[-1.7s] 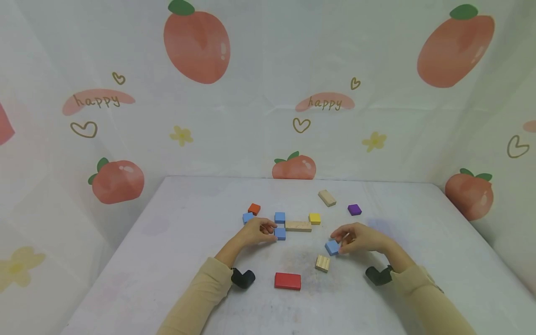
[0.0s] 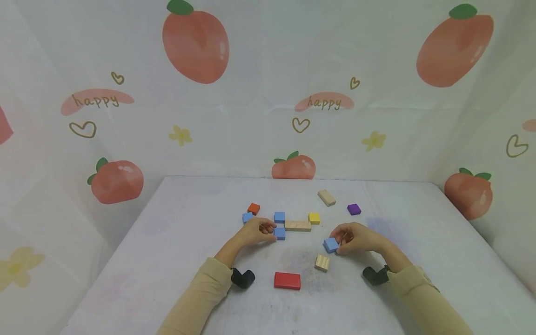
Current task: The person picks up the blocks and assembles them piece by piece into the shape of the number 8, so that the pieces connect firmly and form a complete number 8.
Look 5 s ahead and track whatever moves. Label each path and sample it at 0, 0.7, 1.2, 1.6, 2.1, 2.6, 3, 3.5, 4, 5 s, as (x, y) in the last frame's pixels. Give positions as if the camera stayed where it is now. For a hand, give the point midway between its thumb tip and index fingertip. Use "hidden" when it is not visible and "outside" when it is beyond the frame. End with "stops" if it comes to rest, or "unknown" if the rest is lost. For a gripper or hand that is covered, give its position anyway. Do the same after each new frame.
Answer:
blue square block: (331, 245) (323, 240) (321, 237) (319, 236) stops
right hand: (333, 248) (326, 241) (323, 239) stops

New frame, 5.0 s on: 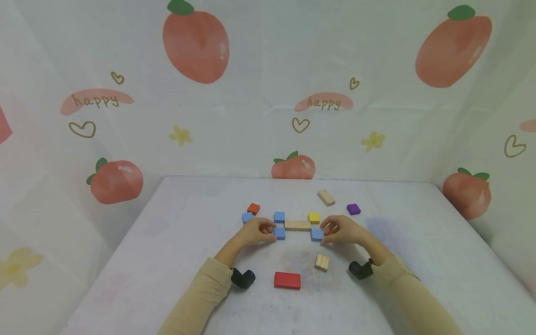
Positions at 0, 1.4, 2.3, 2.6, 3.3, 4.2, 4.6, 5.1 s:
striped wooden square block: (322, 262) (322, 263) (322, 262) (321, 261) (318, 251) (317, 247) stops
right hand: (320, 237) (326, 264) (327, 267) (326, 265) (321, 256) stops

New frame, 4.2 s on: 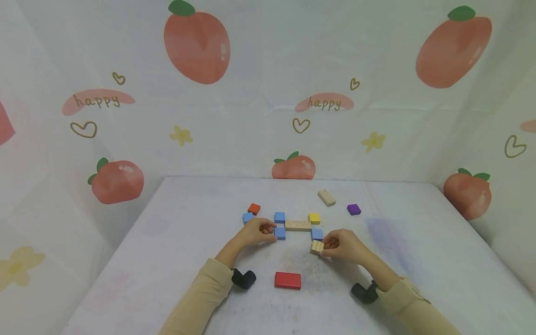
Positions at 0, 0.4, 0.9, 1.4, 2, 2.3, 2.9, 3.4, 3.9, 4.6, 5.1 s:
left hand: (274, 235) (274, 235) (274, 235) (274, 235) (273, 235) (267, 230) (241, 217) stops

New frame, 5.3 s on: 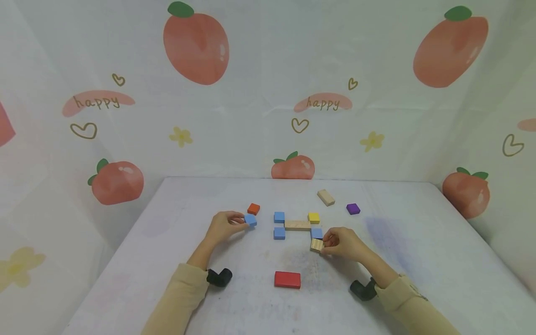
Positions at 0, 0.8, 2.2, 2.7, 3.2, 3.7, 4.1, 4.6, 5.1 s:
blue square block: (250, 220) (271, 238) (283, 244) stops
left hand: (243, 222) (264, 242) (276, 249) (276, 249) (275, 249) (275, 249) (275, 249) (273, 247) (279, 270)

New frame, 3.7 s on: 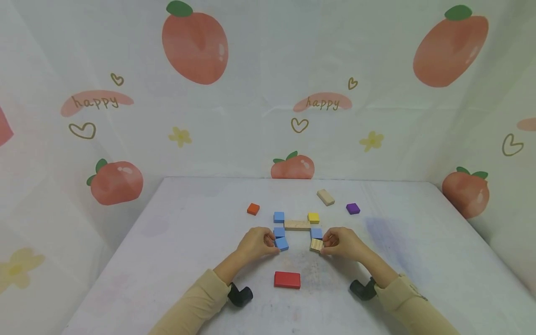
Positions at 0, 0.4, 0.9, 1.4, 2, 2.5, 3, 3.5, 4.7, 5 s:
red rectangular block: (287, 279) (287, 279) (287, 279) (287, 279) (287, 279) (287, 280) (289, 278) (289, 267) (297, 253) (299, 253)
left hand: (274, 250) (275, 249) (273, 247) (278, 270) (277, 280) (277, 283) (279, 280) (280, 269) (288, 256) (289, 256)

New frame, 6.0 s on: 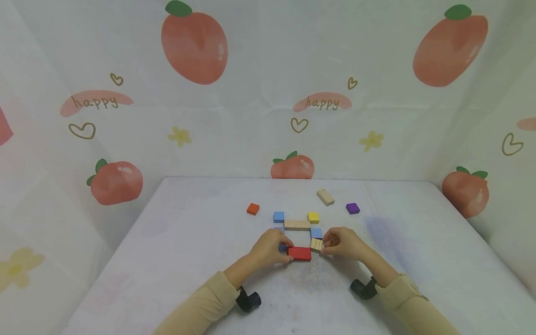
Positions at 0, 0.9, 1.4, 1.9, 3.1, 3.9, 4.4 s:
right hand: (321, 250) (321, 250) (321, 250) (321, 250) (328, 239) (354, 212) (355, 209)

